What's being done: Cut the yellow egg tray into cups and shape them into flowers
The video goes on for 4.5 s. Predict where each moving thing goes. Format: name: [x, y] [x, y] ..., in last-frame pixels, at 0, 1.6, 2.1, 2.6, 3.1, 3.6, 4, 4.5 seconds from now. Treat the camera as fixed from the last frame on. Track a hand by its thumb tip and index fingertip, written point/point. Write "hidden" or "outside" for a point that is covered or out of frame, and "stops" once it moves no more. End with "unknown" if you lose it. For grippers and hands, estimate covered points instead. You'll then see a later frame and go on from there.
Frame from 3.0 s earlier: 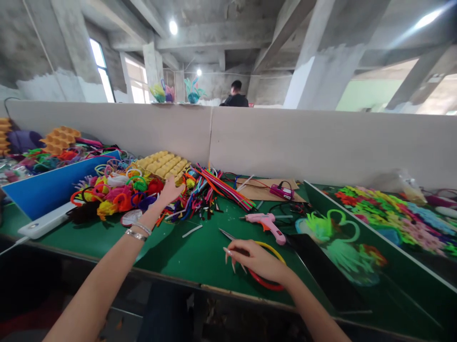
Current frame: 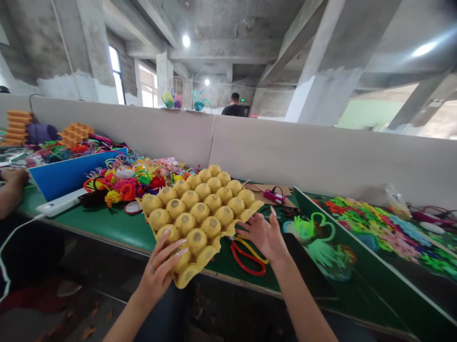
yellow egg tray: [198, 214] [171, 246] [178, 232] [179, 223] [181, 194] [177, 198] [172, 195] [168, 190]
scissors with red and yellow handles: [242, 250] [242, 250] [242, 250] [242, 250] [237, 245] [237, 245] [237, 239] [227, 245]
left hand: [172, 264]/[184, 257] [143, 235]/[143, 228] [123, 232]/[150, 226] [147, 250]/[153, 241] [164, 220]/[165, 211] [165, 225]/[163, 217] [161, 225]/[161, 218] [161, 227]/[161, 219]
right hand: [270, 209]/[243, 207] [236, 250]/[223, 228] [220, 251]/[217, 231] [209, 258]/[212, 229] [242, 250]/[244, 240] [243, 254]/[244, 243] [231, 239]/[239, 233] [220, 247]/[224, 237]

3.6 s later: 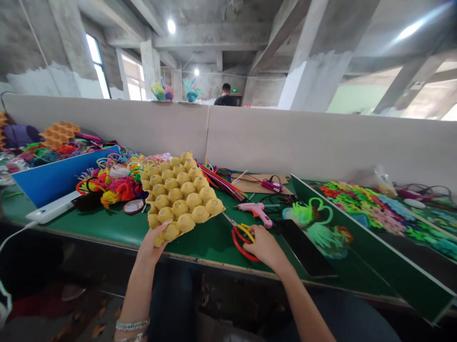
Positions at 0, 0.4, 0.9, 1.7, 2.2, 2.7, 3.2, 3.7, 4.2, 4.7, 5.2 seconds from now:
yellow egg tray: [179, 194] [172, 192] [168, 187] [168, 182] [171, 187] [176, 194] [178, 190] [177, 185] [177, 188] [181, 191] [180, 186]
scissors with red and yellow handles: [241, 235] [241, 229] [232, 236] [236, 240] stops
left hand: [168, 222]/[166, 214] [164, 223]/[164, 215] [165, 224]/[164, 217] [168, 228]/[163, 214] [167, 228]/[167, 218] [162, 226]/[162, 220] [165, 228]/[167, 221] [170, 232]/[166, 216] [167, 230]/[165, 216] [167, 228]/[168, 220] [170, 231]/[168, 217]
right hand: [248, 243]/[247, 232] [235, 230]/[242, 224] [225, 239]/[228, 228] [225, 237]/[227, 236] [226, 239]/[231, 243] [224, 242]/[230, 247] [225, 244]/[230, 236] [226, 244]/[229, 242] [227, 239]/[233, 245] [228, 240]/[235, 247] [229, 241]/[231, 237]

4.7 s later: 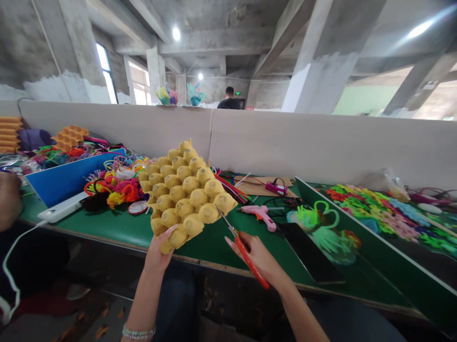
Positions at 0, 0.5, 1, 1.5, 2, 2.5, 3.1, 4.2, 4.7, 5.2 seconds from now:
yellow egg tray: [184, 193] [182, 188] [178, 187] [173, 185] [181, 188] [168, 183] [176, 182] [167, 178] [183, 187] [187, 188]
left hand: [169, 229]/[171, 221] [172, 231]/[171, 218] [167, 234]/[167, 221] [167, 232]/[165, 219] [163, 230]/[166, 223] [156, 229]/[160, 220] [170, 235]/[166, 216] [180, 236]/[168, 213] [170, 236]/[166, 217] [172, 238]/[171, 218]
right hand: [229, 243]/[237, 250] [231, 244]/[233, 239] [229, 242]/[237, 248] [228, 242]/[236, 249] [232, 247]/[235, 252] [232, 247]/[237, 247] [232, 245]/[237, 247] [228, 240]/[240, 252] [230, 245]/[235, 248] [228, 246]/[227, 237]

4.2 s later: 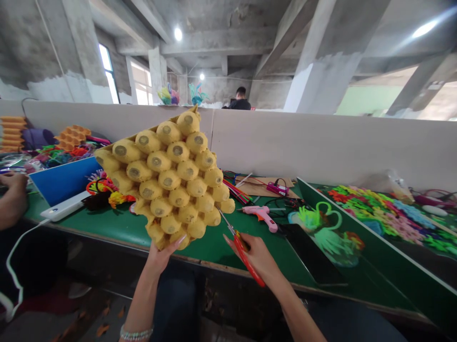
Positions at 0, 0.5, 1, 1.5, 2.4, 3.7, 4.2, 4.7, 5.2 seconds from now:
yellow egg tray: [169, 178] [184, 187] [188, 188] [190, 190] [195, 199] [193, 189] [190, 189] [193, 198] [188, 192]
left hand: [181, 236]/[169, 212] [171, 236]/[168, 217] [173, 238]/[173, 218] [174, 239]/[174, 220] [168, 235]/[171, 229] [183, 243]/[181, 218] [183, 241]/[180, 217] [168, 240]/[172, 222] [171, 241]/[171, 218]
right hand: [229, 240]/[241, 252] [232, 245]/[236, 248] [229, 246]/[228, 238] [227, 244]/[227, 235] [228, 244]/[240, 251] [229, 242]/[227, 234] [230, 239]/[232, 243] [231, 245]/[232, 238] [229, 246]/[226, 234]

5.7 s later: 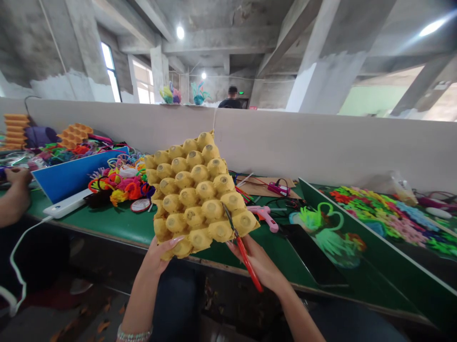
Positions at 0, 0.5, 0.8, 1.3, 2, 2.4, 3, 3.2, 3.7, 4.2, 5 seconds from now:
scissors with red and yellow handles: [241, 246] [242, 247] [240, 243] [243, 244] [250, 250] [253, 252] [243, 246] [245, 251] [243, 252] [243, 249] [243, 245]
left hand: [178, 238]/[179, 220] [181, 242]/[182, 221] [182, 241]/[182, 221] [182, 241]/[183, 219] [182, 242]/[185, 223] [184, 245]/[185, 228] [178, 243]/[180, 222] [182, 243]/[184, 225] [185, 242]/[183, 221] [185, 243]/[187, 224] [187, 239]/[187, 222]
right hand: [230, 245]/[227, 229] [231, 243]/[226, 230] [228, 239]/[224, 224] [231, 233]/[226, 224] [238, 242]/[227, 238] [239, 249]/[227, 245] [232, 245]/[226, 235] [231, 242]/[228, 230] [231, 241]/[231, 226] [230, 240]/[228, 226] [232, 235]/[232, 238]

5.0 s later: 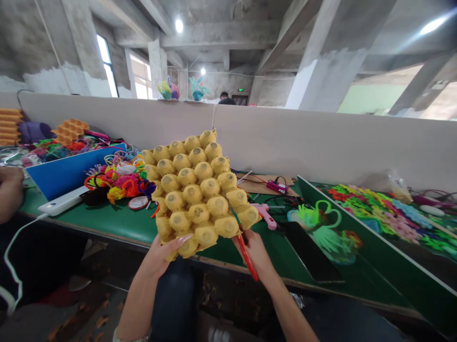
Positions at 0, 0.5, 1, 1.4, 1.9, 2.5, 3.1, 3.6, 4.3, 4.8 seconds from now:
yellow egg tray: [195, 194] [197, 194] [206, 197] [205, 191] [205, 189] [199, 181] [197, 185] [192, 192] [198, 192] [204, 187]
scissors with red and yellow handles: [241, 242] [241, 242] [244, 245] [246, 248] [246, 249] [245, 250] [242, 247] [237, 244] [242, 253] [241, 250]
left hand: [185, 237]/[186, 219] [178, 238]/[182, 221] [175, 239]/[179, 222] [179, 241]/[182, 223] [177, 244]/[179, 225] [182, 249]/[183, 224] [178, 247]/[182, 228] [172, 240]/[176, 220] [178, 244]/[182, 224] [181, 249]/[183, 229]

